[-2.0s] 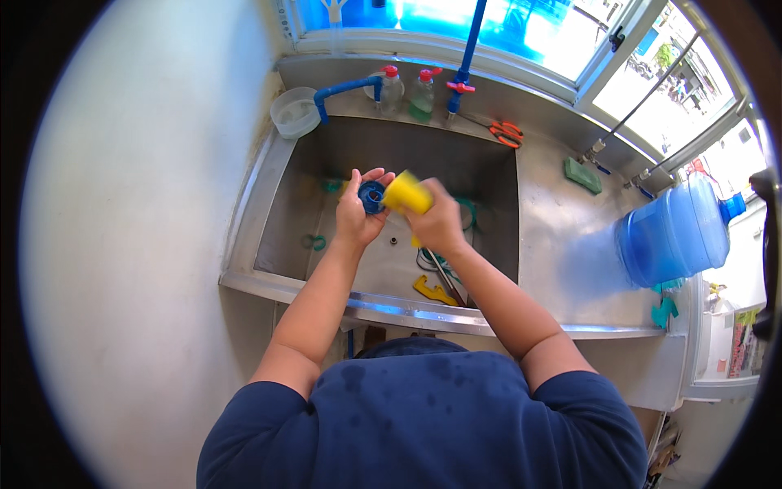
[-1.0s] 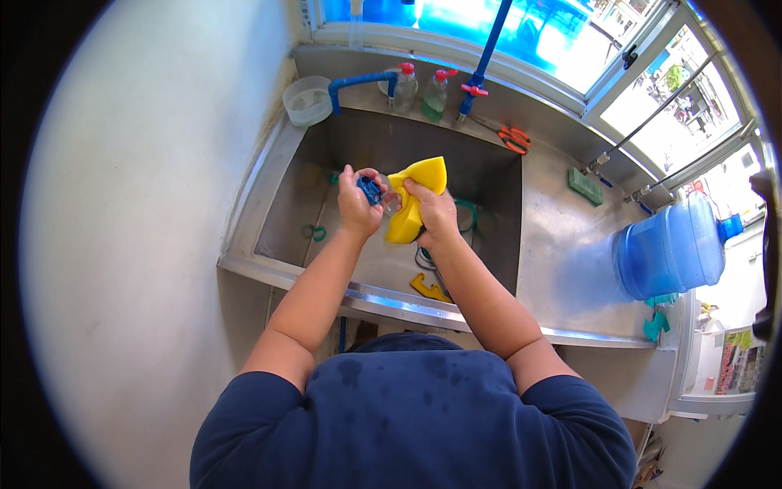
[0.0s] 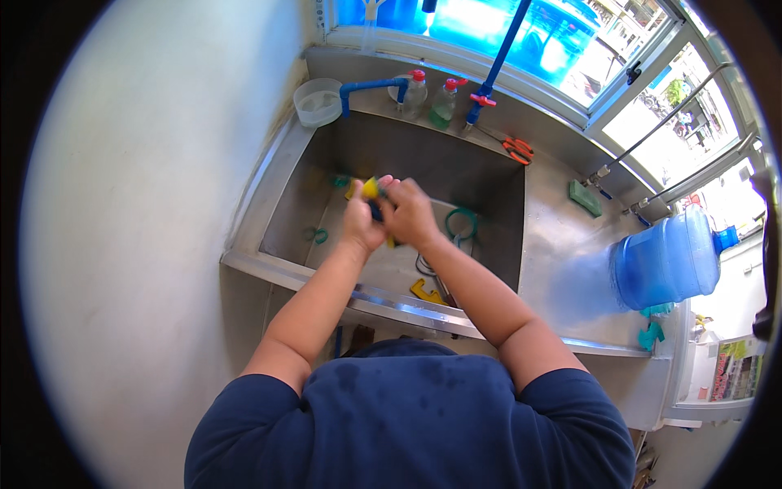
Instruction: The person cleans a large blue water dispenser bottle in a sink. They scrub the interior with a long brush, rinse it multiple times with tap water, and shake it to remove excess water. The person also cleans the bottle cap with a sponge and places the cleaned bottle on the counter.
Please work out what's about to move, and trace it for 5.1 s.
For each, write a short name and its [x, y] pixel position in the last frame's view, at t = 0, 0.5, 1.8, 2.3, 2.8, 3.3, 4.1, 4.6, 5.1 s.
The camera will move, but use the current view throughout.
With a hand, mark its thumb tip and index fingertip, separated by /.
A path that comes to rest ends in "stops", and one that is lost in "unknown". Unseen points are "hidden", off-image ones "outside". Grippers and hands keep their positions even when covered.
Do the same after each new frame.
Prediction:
small blue bottle cap: [376, 210] hidden [362, 187] [395, 170] [402, 159] [398, 141] [414, 148] [404, 148] [400, 180]
yellow and green sponge: [374, 192] [343, 179] [280, 150] stops
left hand: [354, 181]/[385, 174] [347, 175]/[384, 171] [357, 180]/[359, 169] [395, 169]/[391, 157] [402, 156]/[397, 149] [386, 130]/[406, 124] [409, 135]/[413, 137] [398, 132]/[407, 140] [395, 157]/[409, 178]
right hand: [377, 200]/[379, 191] [350, 194]/[355, 180] [477, 96]/[471, 107] [471, 92]/[471, 112] [402, 127]/[399, 127] [397, 132]/[402, 134] [450, 91]/[446, 114] [500, 102]/[474, 101] [387, 189]/[392, 173]

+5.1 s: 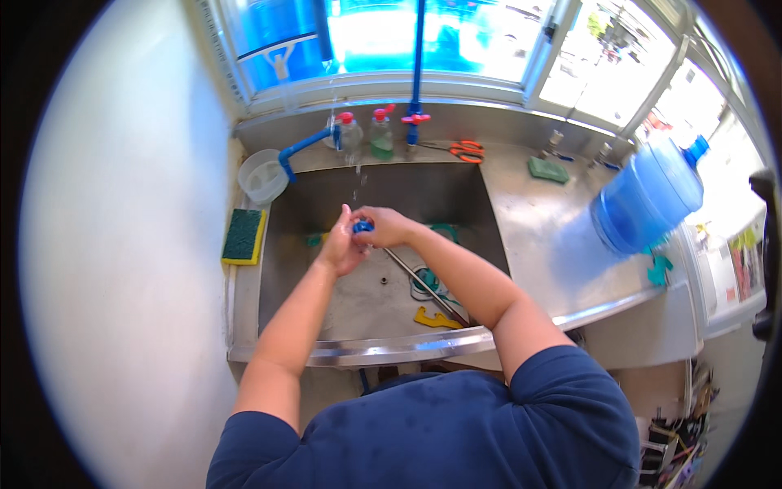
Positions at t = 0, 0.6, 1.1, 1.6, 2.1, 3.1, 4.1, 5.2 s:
small blue bottle cap: [363, 227] [396, 261] [424, 289] [559, 267] [632, 268] stops
left hand: [350, 207]/[371, 222] [345, 285]/[337, 265] [367, 275]/[358, 258] [432, 290]/[412, 265] [418, 293]/[398, 274] [390, 271]/[377, 239] [455, 395]/[453, 383] [539, 429]/[532, 420]
right hand: [355, 240]/[354, 222] [389, 260]/[386, 259] [415, 292]/[405, 269] [558, 278]/[558, 257] [626, 271]/[639, 261] [525, 286]/[512, 271] outside outside

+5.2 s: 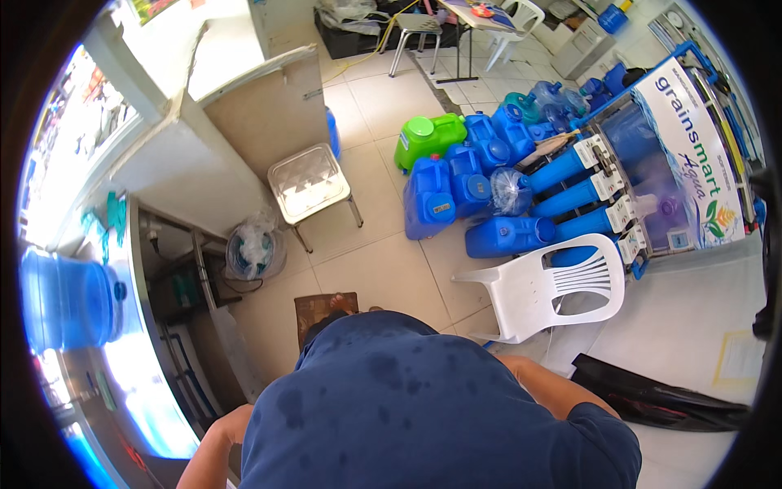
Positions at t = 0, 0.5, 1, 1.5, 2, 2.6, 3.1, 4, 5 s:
blue jerrycan water container: [429, 198] [429, 198] [429, 198] [429, 200] [402, 231] [156, 439] outside outside outside
wide blue lid with label: [437, 209] [437, 209] [437, 209] [440, 229] [394, 263] hidden hidden outside outside
small red screw cap: [435, 158] [435, 158] [435, 158] [434, 160] [417, 191] [283, 346] outside outside outside
left hand: [279, 437]/[279, 423] [255, 389]/[261, 380] [322, 329]/[318, 327] [344, 388]/[338, 394] [365, 390]/[362, 393] outside outside outside outside
right hand: [471, 388]/[467, 379] [474, 374]/[470, 363] [489, 247]/[482, 243] [433, 193]/[428, 188] [408, 230]/[405, 229] [113, 383]/[97, 358] outside outside outside

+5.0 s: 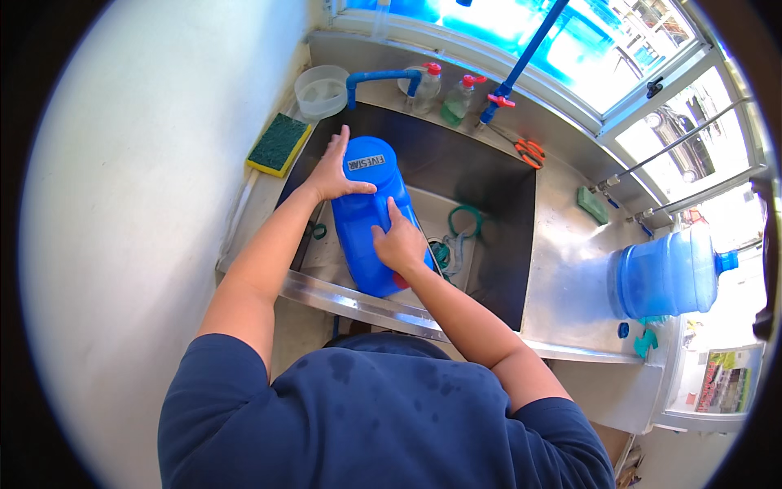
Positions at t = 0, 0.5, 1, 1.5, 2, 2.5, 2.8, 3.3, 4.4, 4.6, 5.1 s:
blue jerrycan water container: [374, 220] [373, 221] [380, 221] [378, 221] [384, 219] [381, 219] [383, 219] [384, 218] [388, 215] stops
wide blue lid with label: [368, 163] [431, 184] [458, 240] stops
translucent round inner lid: hidden [368, 157] [374, 151] [360, 154] [446, 208] [452, 259] stops
small red screw cap: [401, 280] [395, 276] [395, 276] [395, 276] [395, 276] [385, 276] [387, 276] [391, 275] [401, 273] [403, 273] hidden
left hand: [373, 190]/[344, 127] [425, 221]/[395, 146] [395, 163]/[370, 137] [383, 164]/[372, 163] [408, 269]/[415, 240] [385, 244]/[382, 226] [381, 248]/[382, 228] [369, 237]/[383, 224] [366, 231]/[387, 232] [367, 231]/[388, 232] [372, 235]/[385, 232]
right hand: [376, 229]/[395, 200] [454, 173]/[448, 169] [374, 246]/[393, 209] [383, 232]/[390, 208] [453, 219]/[464, 202] [373, 283]/[380, 260] [377, 284]/[373, 261] [381, 285]/[385, 268] [387, 299]/[391, 280] [395, 298]/[391, 278] [398, 290]/[393, 279]

